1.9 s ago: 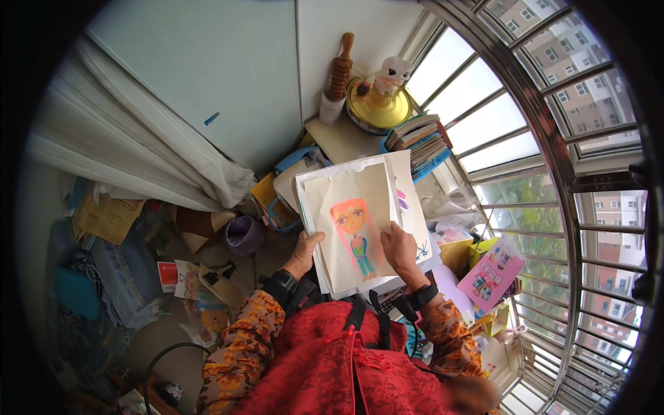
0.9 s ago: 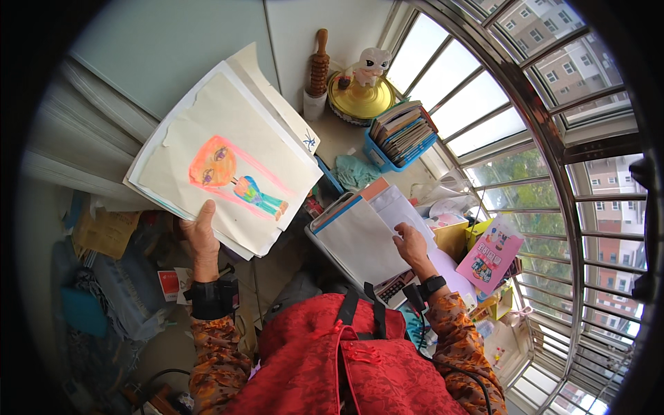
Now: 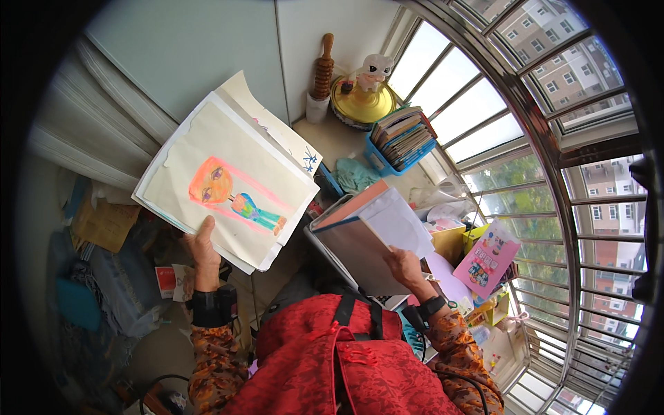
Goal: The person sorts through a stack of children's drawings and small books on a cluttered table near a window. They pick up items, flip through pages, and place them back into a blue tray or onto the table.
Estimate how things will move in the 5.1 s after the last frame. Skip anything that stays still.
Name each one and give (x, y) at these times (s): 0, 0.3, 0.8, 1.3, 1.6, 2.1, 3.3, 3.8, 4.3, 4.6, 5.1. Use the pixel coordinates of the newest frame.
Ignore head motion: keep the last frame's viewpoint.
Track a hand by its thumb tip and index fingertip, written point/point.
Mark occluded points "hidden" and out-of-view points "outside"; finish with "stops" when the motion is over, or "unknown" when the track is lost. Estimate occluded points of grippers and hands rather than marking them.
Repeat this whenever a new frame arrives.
stack of children's drawings: (228, 178) (233, 175) (263, 178) (278, 185) (292, 194) (301, 201) (324, 212) (305, 199) (256, 196) stops
white pad with blue binding: (363, 247) (467, 212) (481, 212) (458, 188) (420, 186) (404, 187) hidden hidden hidden hidden hidden
blank white paper sheets: (399, 221) (399, 221) (399, 221) (399, 221) (399, 221) (399, 221) (399, 221) (399, 221) (373, 240) (369, 242) (411, 233)
left hand: (211, 217)/(197, 203) (213, 215)/(202, 200) (231, 216)/(223, 198) (238, 222)/(234, 199) (253, 225)/(255, 199) (262, 227)/(267, 202) (286, 231)/(290, 208) (265, 227)/(267, 210) (219, 233)/(215, 215) stops
right hand: (386, 258)/(386, 250) (484, 234)/(482, 228) (500, 232)/(498, 227) (483, 208)/(479, 199) (456, 194)/(448, 191) (439, 190)/(429, 192) (374, 207)/(356, 207) (386, 192)/(370, 193) (403, 234)/(414, 220) (397, 243)/(404, 242) (448, 234)/(445, 235)

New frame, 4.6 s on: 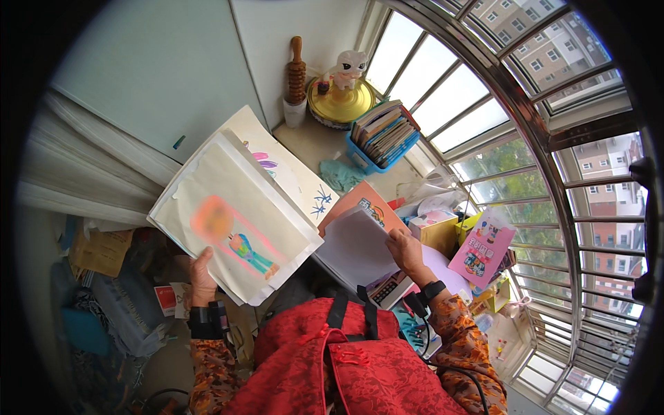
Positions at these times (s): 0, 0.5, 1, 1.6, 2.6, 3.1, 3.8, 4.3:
stack of children's drawings: (241, 211) (239, 206) (277, 201) (338, 257) (384, 179) (379, 171) (378, 176) (382, 170)
blank white paper sheets: (358, 244) (399, 232) (455, 206) (349, 200) (345, 213) (336, 204) (329, 203) (330, 202)
left hand: (209, 250)/(205, 234) (206, 248)/(203, 231) (244, 234)/(243, 217) (330, 227)/(328, 219) (322, 224)/(325, 218) (320, 223)/(323, 216) (303, 219)/(322, 215) (325, 232)/(322, 218)
right hand: (387, 243)/(394, 240) (438, 229)/(435, 230) (491, 228)/(487, 227) (387, 237)/(388, 231) (389, 253)/(391, 255) (367, 197)/(383, 179) (364, 199)/(382, 188) (367, 199)/(384, 188)

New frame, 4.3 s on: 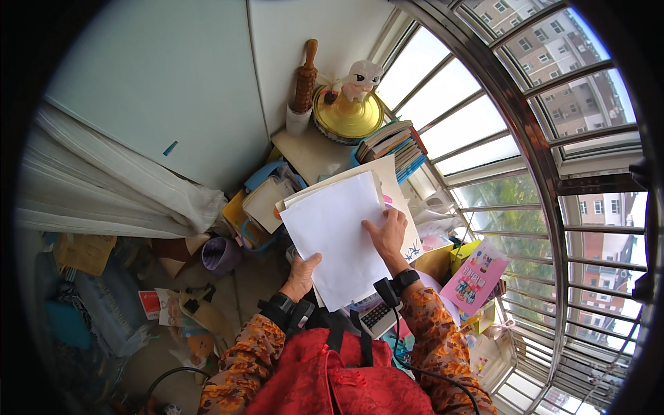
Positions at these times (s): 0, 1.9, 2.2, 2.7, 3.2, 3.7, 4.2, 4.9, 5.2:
stack of children's drawings: (386, 195) (388, 189) (384, 182) (381, 182) (375, 197) (381, 201) (383, 203) (384, 206) (383, 184)
right hand: (367, 223)/(386, 213) (356, 197)/(360, 188) (355, 194)/(355, 185) (332, 196)/(340, 188) (334, 187)/(340, 184) (332, 189)/(339, 186) (337, 189)/(340, 185) (349, 195)/(348, 193) (349, 197)/(347, 193)

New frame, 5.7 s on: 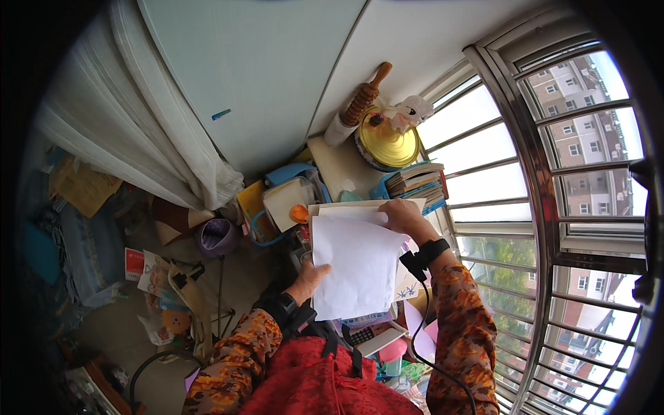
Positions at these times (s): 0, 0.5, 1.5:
stack of children's drawings: (403, 249) (408, 248) (410, 227)
right hand: (384, 223)/(381, 214) (400, 219)/(393, 221) (387, 238)/(403, 229)

